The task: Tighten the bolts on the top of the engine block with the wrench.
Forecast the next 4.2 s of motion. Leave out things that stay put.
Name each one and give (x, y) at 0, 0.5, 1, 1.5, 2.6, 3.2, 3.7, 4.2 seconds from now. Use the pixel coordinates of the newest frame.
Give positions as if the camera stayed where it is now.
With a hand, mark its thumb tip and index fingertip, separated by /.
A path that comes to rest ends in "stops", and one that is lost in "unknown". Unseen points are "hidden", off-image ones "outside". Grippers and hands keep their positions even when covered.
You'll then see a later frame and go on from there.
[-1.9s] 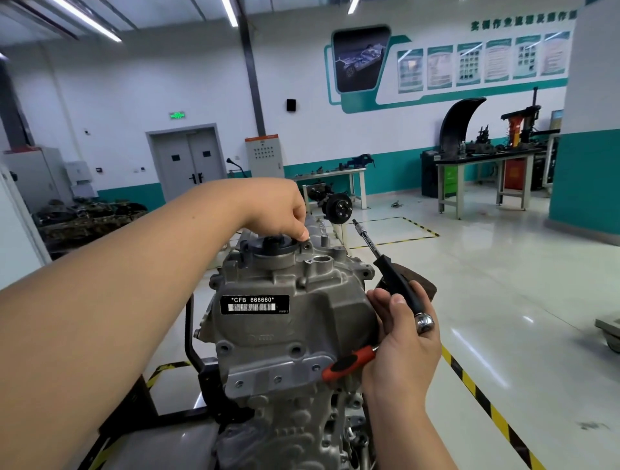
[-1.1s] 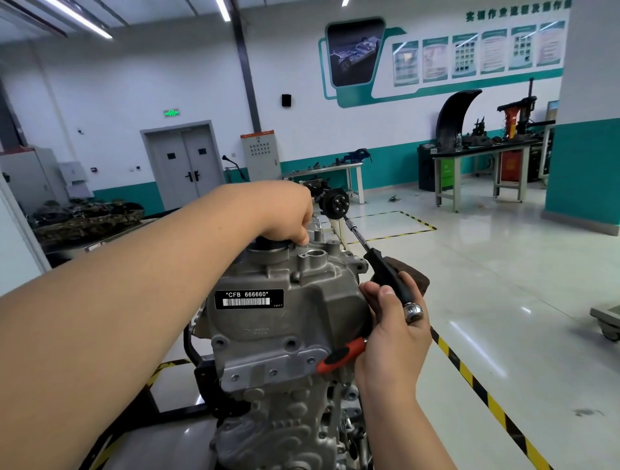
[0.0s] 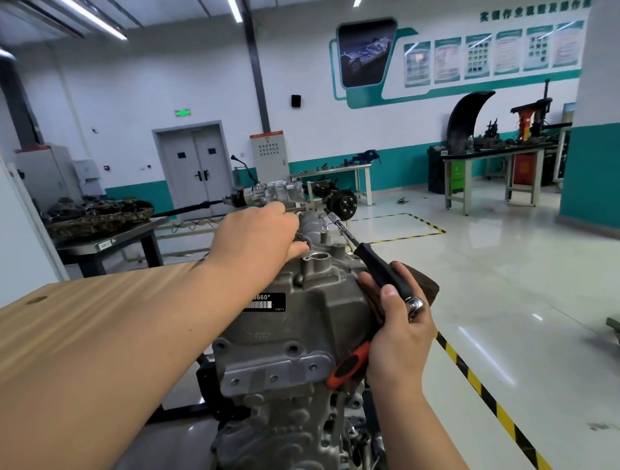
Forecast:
red-handled ratchet wrench with black extension: (387, 279) (364, 190) (378, 164) (319, 228) (318, 227) (313, 233) stops
left hand: (314, 240)/(288, 233) (306, 238)/(274, 236) (307, 237)/(278, 237) (306, 233)/(282, 233) (285, 264)/(259, 231) (276, 260)/(266, 238) (281, 259)/(263, 238) (268, 250)/(255, 235)
right hand: (382, 285)/(390, 262) (343, 201)/(344, 181) (367, 169)/(364, 154) (305, 255)/(314, 246) (303, 246)/(311, 244) (297, 247)/(305, 241) (300, 248)/(312, 239) (300, 248)/(313, 250)

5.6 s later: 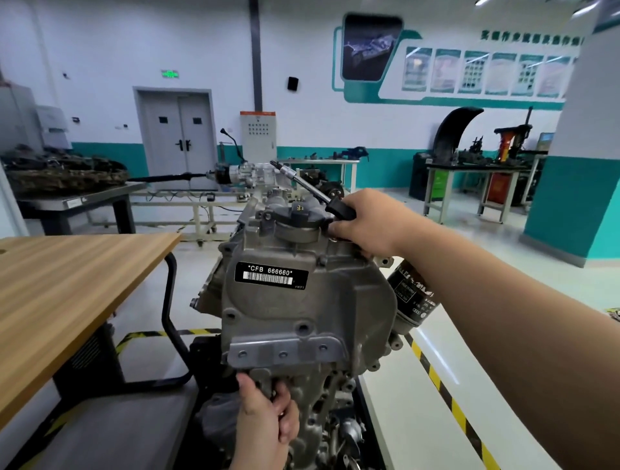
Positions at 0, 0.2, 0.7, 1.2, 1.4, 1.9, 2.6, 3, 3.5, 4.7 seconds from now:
red-handled ratchet wrench with black extension: (342, 210) (336, 209) (340, 215) (345, 213) (342, 212) (339, 209) (331, 206) (328, 208) (326, 203) (327, 203)
left hand: (233, 367)/(282, 388) (232, 368)/(282, 388) (233, 381)/(280, 404) (238, 371)/(281, 394) (240, 372)/(282, 395) (237, 369)/(278, 391) (237, 364)/(279, 389) (237, 367)/(278, 389) (253, 365)/(278, 392) (261, 371)/(283, 397)

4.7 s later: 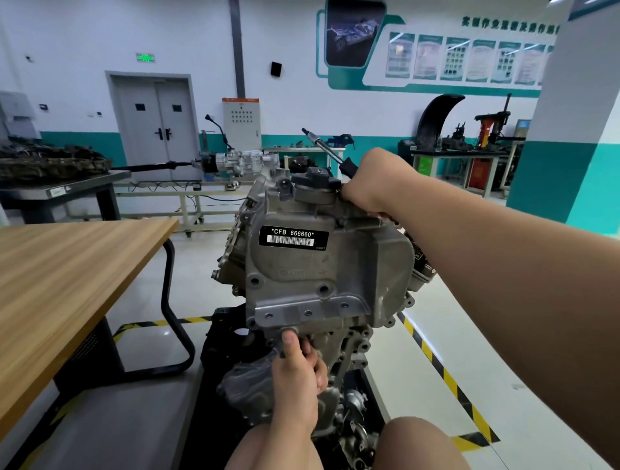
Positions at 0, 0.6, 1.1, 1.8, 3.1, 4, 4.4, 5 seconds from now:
red-handled ratchet wrench with black extension: (350, 170) (460, 172) (437, 229) (436, 241) (413, 233) (393, 233) (398, 230) (397, 228)
left hand: (291, 330)/(310, 356) (280, 323)/(302, 353) (279, 323)/(303, 354) (286, 324)/(304, 352) stops
right hand: (350, 186)/(363, 191) (449, 133)/(436, 148) (420, 203)/(409, 205) (422, 222)/(413, 223) (425, 247)/(402, 252) (397, 239)/(382, 229) (399, 238)/(386, 227) (400, 231)/(386, 224)

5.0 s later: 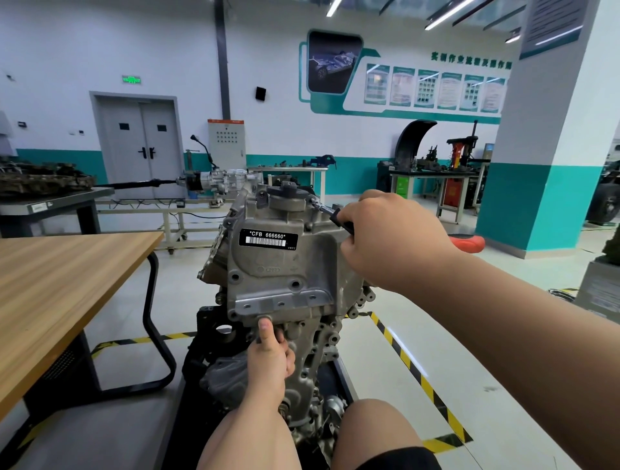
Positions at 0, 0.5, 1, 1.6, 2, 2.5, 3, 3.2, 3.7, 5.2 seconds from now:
red-handled ratchet wrench with black extension: (347, 224) (365, 226) (334, 224) (345, 236) (351, 233) (345, 238) (330, 238) (330, 234) (343, 264) (345, 237)
right hand: (348, 226)/(340, 222) (335, 227)/(334, 227) (313, 225)/(328, 218) (354, 226)/(357, 230) (342, 215)/(358, 206) (346, 225)/(342, 238) (329, 265)/(338, 251) (328, 236)/(344, 220) (331, 250)/(342, 199) (332, 240)/(355, 220)

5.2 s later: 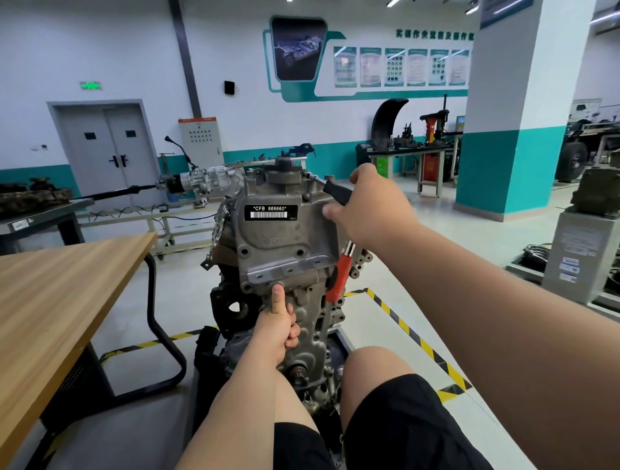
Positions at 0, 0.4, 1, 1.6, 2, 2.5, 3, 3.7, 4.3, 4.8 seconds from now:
red-handled ratchet wrench with black extension: (343, 197) (346, 190) (350, 194) (342, 193) (336, 193) (339, 192) (340, 190) (345, 196) (347, 198) (332, 185)
left hand: (279, 281)/(290, 310) (279, 282)/(292, 308) (279, 279)/(292, 306) (281, 276)/(292, 307) (277, 280)/(287, 317) (274, 285)/(284, 315) (294, 223)/(312, 251) (339, 175)/(343, 198) (325, 183)/(328, 205) (308, 161)/(302, 183)
right hand: (332, 200)/(350, 182) (346, 196)/(357, 169) (346, 200)/(354, 184) (338, 181)/(337, 186) (323, 182)/(323, 187) (336, 198)/(335, 192) (336, 190)/(346, 195) (353, 203)/(354, 194) (343, 204)/(341, 229) (334, 181)/(344, 172)

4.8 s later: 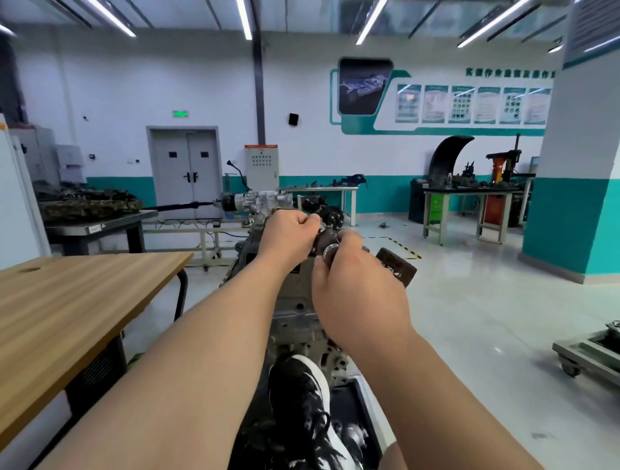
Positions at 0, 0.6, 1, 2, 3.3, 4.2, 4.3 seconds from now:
red-handled ratchet wrench with black extension: (327, 246) (339, 253) (343, 257) (344, 249) (341, 255) (354, 257) (356, 260)
left hand: (313, 214)/(301, 238) (328, 249)/(351, 267) (335, 240)/(331, 264) (337, 241)/(333, 263) (335, 240)/(338, 261) (343, 239)/(343, 262) (341, 242)/(336, 269)
right hand: (318, 250)/(334, 238) (327, 258)/(343, 257) (349, 275)/(358, 261) (346, 248)/(359, 219) unknown

